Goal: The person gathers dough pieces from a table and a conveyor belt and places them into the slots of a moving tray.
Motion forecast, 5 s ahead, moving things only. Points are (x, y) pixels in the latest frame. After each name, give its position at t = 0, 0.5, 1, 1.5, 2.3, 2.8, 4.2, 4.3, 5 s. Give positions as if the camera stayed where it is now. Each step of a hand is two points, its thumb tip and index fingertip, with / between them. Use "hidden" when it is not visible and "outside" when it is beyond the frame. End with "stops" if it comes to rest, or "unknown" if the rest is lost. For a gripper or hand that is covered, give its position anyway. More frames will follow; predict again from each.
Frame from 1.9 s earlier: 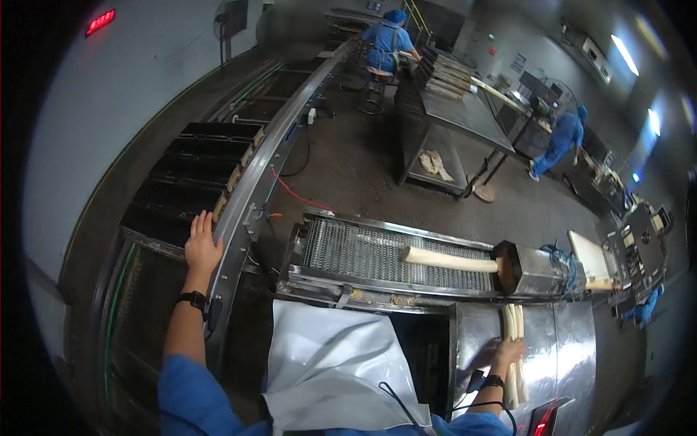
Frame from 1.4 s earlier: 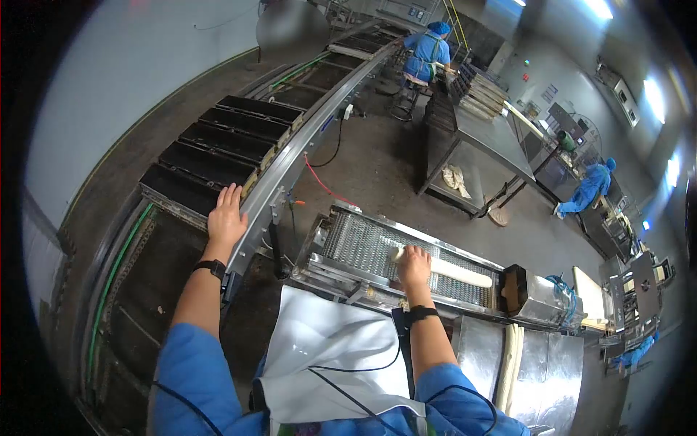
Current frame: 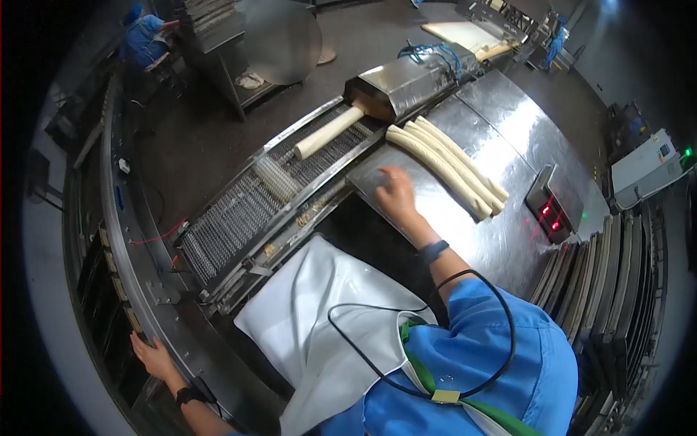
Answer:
long dough log: (465, 156) (465, 156) (465, 156) (465, 156) (433, 163) (296, 231) (137, 423) (135, 422) (129, 410)
long dough log: (457, 161) (457, 161) (457, 161) (457, 161) (422, 173) (277, 259) outside stops
long dough log: (442, 169) (442, 169) (442, 169) (442, 169) (414, 188) (257, 290) outside stops
long dough log: (329, 132) (313, 139) (323, 164) (434, 178) (406, 202) (251, 322) outside stops
long dough log: hidden hidden hidden (339, 122) (339, 122) (339, 122) (182, 173) (166, 169) (131, 380)
black slotted baking tray: (111, 305) (104, 319) (96, 287) (162, 433) stops
left hand: (151, 339)/(131, 330) (151, 338)/(124, 328) (145, 320)/(118, 307) (176, 281)/(154, 268) (407, 198)/(404, 184) (229, 318)/(238, 296) (160, 401)/(153, 404) (158, 397)/(150, 400) (154, 400)/(152, 401)
right hand: (383, 189)/(383, 171) (279, 175)/(264, 165) (369, 182)/(373, 168) (477, 213)/(480, 215) (440, 177)/(433, 177) (287, 257)/(271, 238) (153, 186)/(148, 168) (132, 162)/(131, 144) (113, 293)/(102, 303)

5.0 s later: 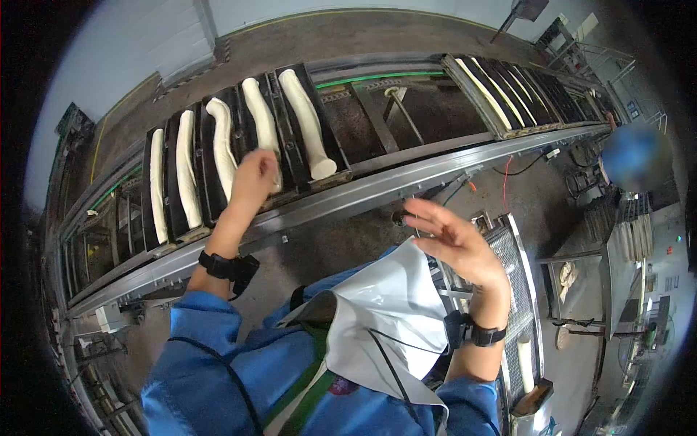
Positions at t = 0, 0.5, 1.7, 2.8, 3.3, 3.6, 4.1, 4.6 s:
long dough log: (264, 122) (278, 127) hidden hidden hidden hidden hidden hidden
long dough log: (526, 365) (526, 365) (605, 324) outside stops
long dough log: hidden hidden (628, 362) (628, 362) (620, 337) (625, 319) (565, 429) outside
left hand: (274, 166)/(273, 159) (274, 148)/(277, 141) (359, 129)/(360, 97) (556, 184)/(569, 175) (554, 184)/(567, 168) (566, 181)/(577, 166) (560, 189)/(574, 177) (573, 180)/(583, 173)
right hand: (421, 245)/(415, 202) (523, 281)/(521, 268) (588, 345)/(594, 346) (580, 379)/(586, 377) (593, 308)/(602, 297) (601, 335)/(610, 335) outside outside

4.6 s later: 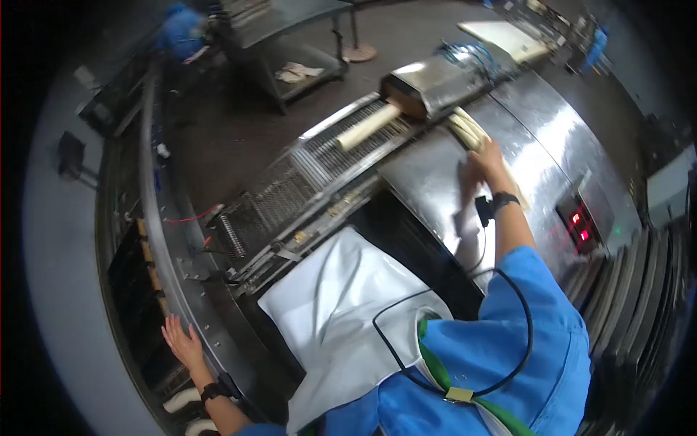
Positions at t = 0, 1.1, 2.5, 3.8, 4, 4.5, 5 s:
long dough log: (495, 161) (500, 161) (500, 161) (500, 161) (500, 161) (484, 147) (409, 193)
long dough log: (485, 163) (492, 167) (492, 167) (492, 167) (492, 167) (480, 157) (406, 201)
long dough log: (368, 126) (315, 157) (477, 170) (477, 170) (477, 170) (477, 170) (379, 224)
long dough log: hidden hidden (363, 129) (459, 166) (469, 175) (461, 179) (359, 235)
black slotted baking tray: (133, 278) (138, 313) (136, 295) (131, 257) (176, 391) stops
left hand: (187, 326)/(175, 316) (182, 333)/(159, 332) (176, 315)/(155, 315) (174, 289)/(149, 284) (210, 263)/(190, 249) (395, 216)/(402, 202) (347, 242)/(355, 230)
right hand: (472, 153)/(483, 141) (288, 191)/(277, 183) (415, 190)/(415, 175) (498, 211)/(501, 208) (505, 217)/(514, 216) (498, 161)/(492, 164) (409, 206)/(400, 194)

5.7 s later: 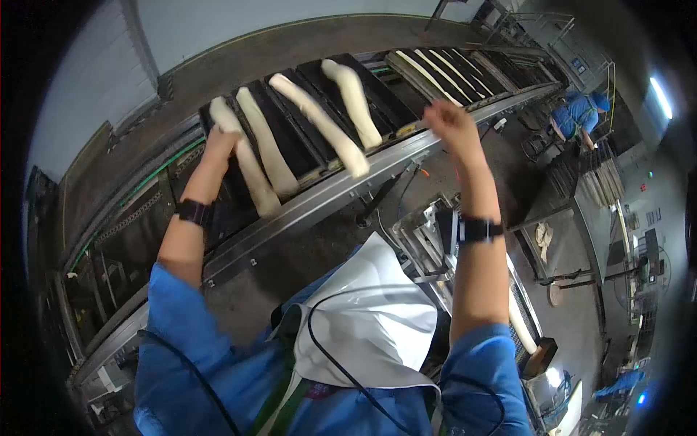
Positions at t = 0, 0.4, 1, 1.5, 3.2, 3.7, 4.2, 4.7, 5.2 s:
long dough log: (355, 101) (355, 101) (355, 101) (355, 101) (392, 78) hidden hidden hidden hidden
long dough log: (320, 122) (302, 122) (302, 122) (302, 122) (302, 122) hidden hidden hidden hidden
long dough log: (266, 142) (266, 142) (263, 129) (289, 108) (375, 91) hidden hidden hidden hidden
long dough log: (244, 157) (223, 163) (220, 156) (220, 156) (220, 156) hidden hidden hidden hidden
long dough log: (519, 322) (517, 305) (524, 269) (485, 95) (536, 75) (536, 75) hidden hidden hidden
long dough log: hidden hidden hidden hidden (565, 208) (586, 223) (616, 303) stops
black slotted baking tray: hidden hidden hidden hidden (516, 75) (516, 75) (516, 75) (509, 79) (501, 76)
left hand: (242, 130)/(239, 127) (241, 190)/(230, 167) (268, 163)/(258, 142) (283, 152)/(285, 122) (403, 78)/(380, 72) (522, 123)/(528, 112) (523, 108)/(533, 98) (509, 105)/(501, 86) (514, 106)/(499, 86)
right hand: (427, 117)/(433, 106) (484, 272)/(492, 254) (514, 233)/(522, 231) (540, 111)/(535, 102) (550, 197)/(550, 195) (588, 241)/(590, 245) (581, 324)/(578, 324) (588, 223)/(594, 221) (579, 204)/(582, 200)

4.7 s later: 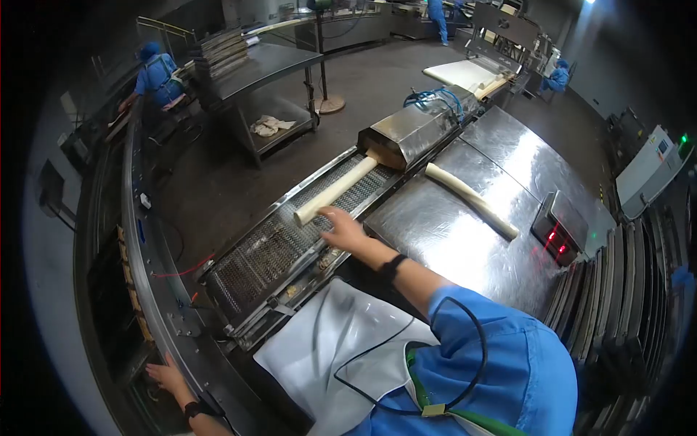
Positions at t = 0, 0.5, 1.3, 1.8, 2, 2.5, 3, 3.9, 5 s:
long dough log: (473, 199) (473, 199) (473, 199) (457, 207) (449, 220) (466, 191) stops
long dough log: (337, 190) (331, 192) (440, 202) (448, 215) (441, 228) (459, 198) stops
long dough log: hidden hidden (359, 173) (359, 173) (359, 173) (359, 173) (305, 215) (444, 207) (450, 204)
black slotted baking tray: (118, 300) (120, 321) (120, 302) (115, 312) (116, 316) (115, 321) (115, 321) (119, 308) (114, 310)
right hand: (325, 232)/(321, 210) (290, 244)/(282, 236) (476, 209)/(484, 202) (431, 207)/(450, 190) (428, 226)/(442, 207) (377, 210)/(378, 192) (284, 242)/(277, 234) (475, 233)/(477, 231) (350, 227)/(344, 206)

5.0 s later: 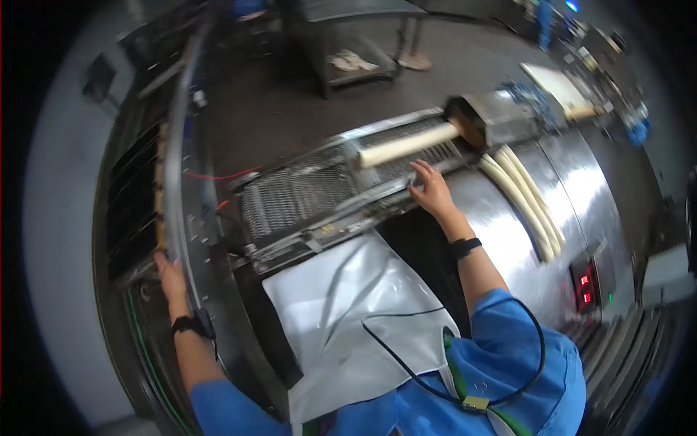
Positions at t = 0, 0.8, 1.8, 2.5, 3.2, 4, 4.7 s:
long dough log: (536, 194) (536, 194) (527, 194) (399, 225) (119, 303) stops
long dough log: (528, 199) (528, 199) (517, 198) (381, 242) (138, 344) (138, 344) (154, 347)
long dough log: (521, 207) (521, 207) (521, 207) (344, 275) (155, 380) stops
long dough log: (407, 145) (426, 175) (497, 209) (349, 257) (171, 416) (160, 415) (146, 402)
long dough log: hidden hidden (412, 134) (412, 134) (412, 134) (273, 114) (124, 268)
black slotted baking tray: (136, 202) (134, 202) (149, 335) stops
left hand: (174, 261)/(158, 251) (175, 260)/(157, 249) (437, 234)/(441, 220) (331, 269)/(340, 246) (194, 410)/(181, 396) (171, 409)/(165, 400) (118, 344)/(110, 347)
right hand: (412, 187)/(415, 164) (472, 201)/(474, 195) (533, 207)/(530, 203) (397, 229)/(385, 212) (240, 214)/(229, 207) (210, 107)/(215, 93) (136, 128)/(135, 128)

